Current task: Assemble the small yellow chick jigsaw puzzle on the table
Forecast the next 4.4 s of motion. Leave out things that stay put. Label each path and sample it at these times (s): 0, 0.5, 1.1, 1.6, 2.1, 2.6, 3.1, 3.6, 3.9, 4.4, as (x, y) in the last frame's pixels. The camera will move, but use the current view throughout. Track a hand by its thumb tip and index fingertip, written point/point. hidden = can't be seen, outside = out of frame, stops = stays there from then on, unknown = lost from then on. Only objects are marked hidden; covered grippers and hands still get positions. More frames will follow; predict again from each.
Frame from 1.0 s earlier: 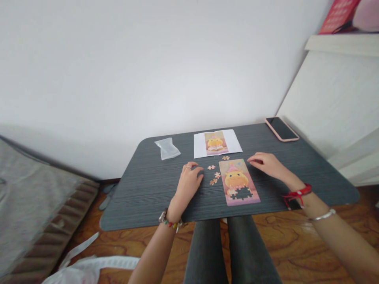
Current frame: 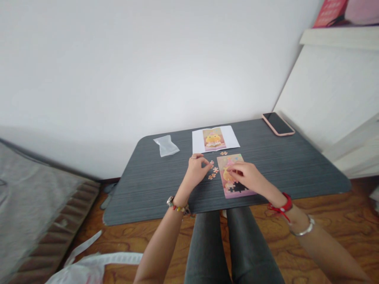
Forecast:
small pink jigsaw piece: (211, 163) (226, 167) (238, 179) (237, 182) stops
left hand: (212, 165)/(210, 168) (224, 170)/(225, 169) (236, 181)/(237, 181) (232, 186)/(234, 183) (232, 188)/(234, 187) (233, 188)/(237, 186) (234, 191)/(238, 186) (200, 187)/(203, 183) (200, 187)/(202, 183) (209, 173)/(212, 175)
right hand: (230, 173)/(226, 174) (232, 172)/(229, 171) (245, 181)/(240, 180) (243, 184)/(240, 183) (242, 185)/(240, 184) (244, 186)/(239, 185) (249, 188)/(241, 186) (265, 185)/(259, 183) (262, 186)/(255, 184) (258, 179)/(252, 179)

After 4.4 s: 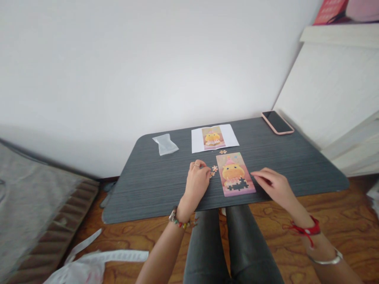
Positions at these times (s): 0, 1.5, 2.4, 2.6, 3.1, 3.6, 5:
small peach jigsaw piece: (215, 169) (234, 167) (246, 178) (245, 180) (243, 181) stops
left hand: (208, 171)/(211, 173) (235, 172)/(233, 171) (242, 180)/(243, 181) (242, 181)/(243, 182) (239, 183)/(241, 180) (241, 184)/(243, 182) (196, 184)/(199, 179)
right hand: (257, 177)/(251, 177) (237, 166)/(234, 168) (248, 181)/(246, 180) (248, 181)/(246, 180) (247, 181)/(245, 181) (248, 183)/(244, 183) (243, 154)/(239, 157)

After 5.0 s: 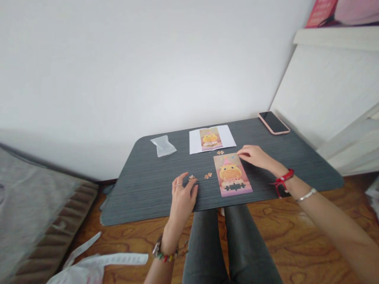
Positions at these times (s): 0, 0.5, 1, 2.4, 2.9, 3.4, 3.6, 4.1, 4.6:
small orange jigsaw piece: (220, 152) (220, 153) (233, 150) (207, 187) stops
left hand: (194, 185)/(197, 180) (194, 187)/(196, 183) (195, 187)/(197, 182) (190, 181)/(192, 182) (192, 181)/(194, 176) (207, 177)/(207, 177) (206, 177)/(206, 177) (207, 179)/(208, 180) (203, 186)/(205, 184)
right hand: (240, 154)/(236, 157) (222, 153)/(223, 154) (236, 151)/(238, 152) (217, 178)/(216, 179) (227, 181)/(224, 184) (225, 181)/(224, 184) (225, 179)/(222, 182) (216, 179)/(214, 178) (216, 186)/(218, 186)

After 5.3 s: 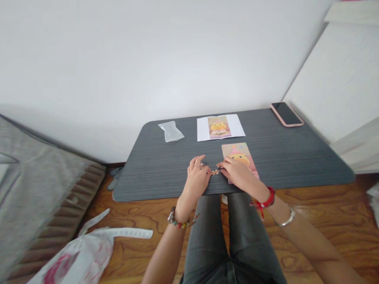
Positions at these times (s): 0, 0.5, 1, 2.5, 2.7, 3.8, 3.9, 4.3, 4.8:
small orange jigsaw piece: hidden hidden (217, 166) (236, 173) stops
left hand: (209, 172)/(210, 175) (207, 173)/(210, 173) (210, 171)/(213, 168) (231, 173)/(232, 175) (230, 175)/(234, 176) (231, 180)/(237, 177) stops
right hand: (221, 169)/(219, 169) (222, 169)/(220, 168) (221, 167)/(222, 168) (240, 176)/(239, 175) (240, 175)/(239, 175) (244, 180)/(237, 177) stops

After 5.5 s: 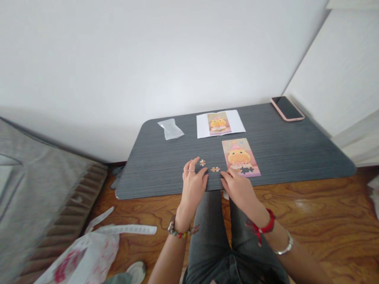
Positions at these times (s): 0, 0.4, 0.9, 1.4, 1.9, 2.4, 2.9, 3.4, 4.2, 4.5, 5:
small pink-orange jigsaw piece: (203, 163) (203, 163) (203, 162) (204, 166) (228, 166) (243, 169) stops
left hand: (204, 174)/(208, 170) (209, 172)/(212, 171) (203, 169)/(206, 164) (202, 167)/(202, 166) (225, 169)/(226, 167) (239, 169)/(241, 167) (238, 170)/(238, 170) (240, 171)/(241, 171) (233, 178)/(240, 170) (212, 176)/(215, 170) (210, 170)/(211, 171)
right hand: (223, 179)/(221, 177) (218, 170)/(218, 172) (218, 171)/(219, 173) (215, 170)/(213, 168) (232, 169)/(229, 167) (249, 170)/(245, 168) (249, 171)/(244, 169) (250, 175)/(243, 172) (251, 178)/(244, 175) (238, 183)/(232, 183) (218, 171)/(219, 174)

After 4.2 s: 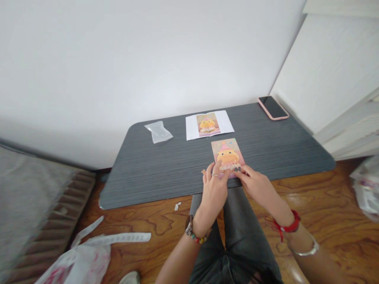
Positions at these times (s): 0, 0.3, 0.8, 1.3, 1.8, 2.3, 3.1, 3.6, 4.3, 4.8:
small orange jigsaw piece: (203, 172) (207, 171) (204, 173) (203, 175) (210, 174) (239, 168) stops
left hand: (223, 179)/(230, 171) (202, 178)/(205, 172) (200, 173)/(201, 173) (195, 176)/(198, 175) (202, 175)/(205, 176) (232, 169)/(234, 170) (231, 168)/(233, 171) (232, 168)/(233, 171) (232, 172)/(237, 171) (233, 170)/(234, 171)
right hand: (241, 178)/(234, 176) (228, 184)/(222, 184) (209, 173)/(209, 175) (208, 174)/(208, 177) (215, 174)/(214, 176) (244, 168)/(242, 170) stops

